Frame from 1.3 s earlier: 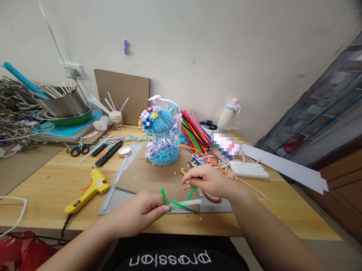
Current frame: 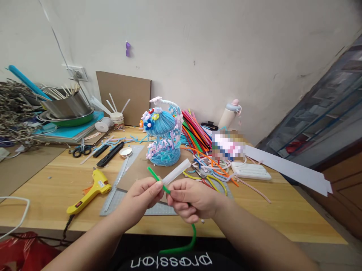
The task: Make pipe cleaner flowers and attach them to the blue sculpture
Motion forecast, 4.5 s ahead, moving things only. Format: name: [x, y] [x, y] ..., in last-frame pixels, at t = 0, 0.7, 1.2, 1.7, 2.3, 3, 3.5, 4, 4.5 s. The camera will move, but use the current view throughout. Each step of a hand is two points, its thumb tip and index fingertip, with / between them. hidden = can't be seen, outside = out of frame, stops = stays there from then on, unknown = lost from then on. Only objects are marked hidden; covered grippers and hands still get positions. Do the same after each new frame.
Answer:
green pipe cleaner: [167, 191] [167, 187] [166, 203] [167, 188] [169, 201] [170, 202] [170, 190] [176, 244] [178, 256]
translucent glue sticks: [169, 178] [171, 184] [172, 202] [170, 185] [169, 201] [169, 204] [169, 191] [184, 250] [187, 265]
left hand: [163, 184]/[160, 202] [169, 184]/[161, 199] [167, 200]/[157, 217] [165, 186]/[157, 200] [168, 204]/[158, 217] [168, 205]/[159, 217] [166, 191]/[162, 207] [172, 238]/[160, 251] [175, 251]/[158, 266]
right hand: [168, 194]/[170, 202] [174, 197]/[169, 202] [172, 203]/[174, 208] [177, 199]/[177, 205] [178, 199]/[181, 206] [177, 199]/[179, 203] [182, 196]/[177, 196] [175, 216]/[167, 209] [179, 224]/[172, 229]

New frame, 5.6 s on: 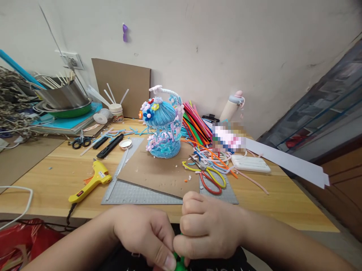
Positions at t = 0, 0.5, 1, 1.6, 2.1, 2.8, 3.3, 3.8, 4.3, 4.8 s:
green pipe cleaner: [180, 264] [181, 265] [173, 160] [175, 168] [176, 173] [179, 190] [190, 163] [177, 159] [177, 161] [178, 163]
translucent glue sticks: hidden hidden hidden [173, 180] [162, 190] [165, 192] [118, 170] [122, 163] stops
left hand: outside [176, 269]/outside [171, 166]/[166, 171] [176, 169]/[174, 166] [174, 168]/[169, 161] [167, 193]/[164, 203] [124, 166]/[125, 170] [179, 160]/[178, 151] [176, 159]/[178, 157] [176, 160]/[177, 157]
right hand: [182, 257]/[175, 246] [183, 253]/[184, 252] [177, 162]/[178, 167] [180, 172]/[181, 179] [173, 175]/[172, 169] [169, 185]/[173, 185] [188, 159]/[182, 156] [178, 164]/[178, 154] [181, 159]/[181, 160] [183, 159]/[181, 159]

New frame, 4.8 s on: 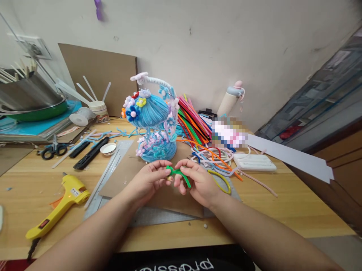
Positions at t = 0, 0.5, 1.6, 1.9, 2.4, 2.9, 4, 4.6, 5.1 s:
left hand: [172, 170]/[173, 166] [175, 175]/[175, 172] [170, 166]/[170, 166] [171, 168]/[172, 166] [169, 165]/[169, 164] [178, 180]/[178, 176] [172, 167]/[169, 166] [176, 174]/[173, 173] [176, 174]/[172, 166]
right hand: [180, 168]/[178, 169] [177, 172]/[177, 173] [177, 173]/[175, 169] [180, 170]/[175, 174] [177, 176]/[175, 175] [178, 178]/[184, 178] [179, 169]/[179, 170] [177, 171]/[181, 170] [173, 175]/[172, 173]

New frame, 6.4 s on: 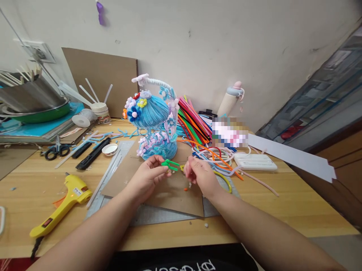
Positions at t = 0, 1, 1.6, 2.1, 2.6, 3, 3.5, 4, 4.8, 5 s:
green pipe cleaner: [169, 164] [173, 172] [174, 168] [175, 168] [176, 175] [170, 178] [167, 177] [172, 178] [176, 176] [174, 168]
left hand: [171, 168]/[165, 163] [179, 175]/[175, 176] [177, 174]/[174, 175] [178, 174]/[178, 173] [178, 185]/[173, 183] [177, 185]/[174, 185] [179, 180]/[174, 180] [179, 183]/[177, 185] [175, 170]/[174, 171] [176, 171]/[174, 172]
right hand: [185, 160]/[186, 174] [180, 171]/[183, 182] [182, 168]/[186, 179] [180, 165]/[178, 170] [178, 171]/[180, 176] [179, 172]/[181, 176] [179, 170]/[181, 174] [175, 177]/[175, 176] [174, 180]/[174, 166] [177, 175]/[177, 175]

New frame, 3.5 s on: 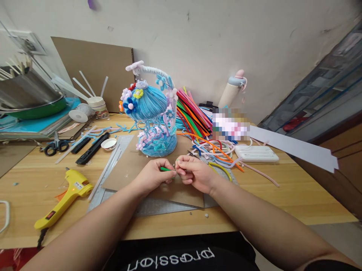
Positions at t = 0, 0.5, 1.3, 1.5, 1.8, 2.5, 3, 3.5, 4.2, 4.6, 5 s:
green pipe cleaner: [166, 169] [171, 170] [175, 168] [173, 161] [172, 163] [173, 171] [173, 165] [174, 164] [177, 173] [178, 173] [176, 170]
left hand: [178, 173]/[173, 173] [178, 175]/[176, 177] [174, 163]/[173, 164] [175, 164]/[173, 164] [177, 169]/[172, 171] [177, 172]/[174, 175] [174, 166]/[171, 169] [177, 169]/[173, 171] [180, 174]/[175, 179] [180, 174]/[176, 176] [175, 168]/[175, 169]
right hand: [178, 163]/[180, 166] [174, 169]/[174, 168] [173, 173]/[172, 158] [176, 168]/[176, 168] [181, 164]/[178, 168] [180, 167]/[174, 169] [177, 168]/[177, 169] [180, 160]/[183, 159] [175, 167]/[178, 172] [176, 163]/[180, 168] [174, 173]/[171, 162]

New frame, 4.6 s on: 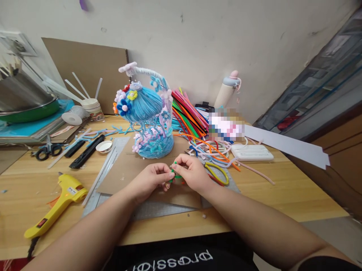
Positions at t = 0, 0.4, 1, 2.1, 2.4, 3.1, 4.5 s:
green pipe cleaner: [174, 175] [172, 172] [168, 174] [170, 169] [171, 167] [175, 167] [172, 163]
left hand: [177, 175]/[172, 178] [172, 170]/[171, 171] [172, 170]/[168, 172] [172, 167]/[168, 172] [170, 169]/[170, 171] [170, 170]/[169, 173] [168, 165]/[166, 168]
right hand: [172, 165]/[177, 170] [171, 175]/[167, 164] [174, 170]/[171, 170] [174, 170]/[174, 175] [172, 166]/[173, 176] [172, 167]/[171, 176] [183, 149]/[181, 164]

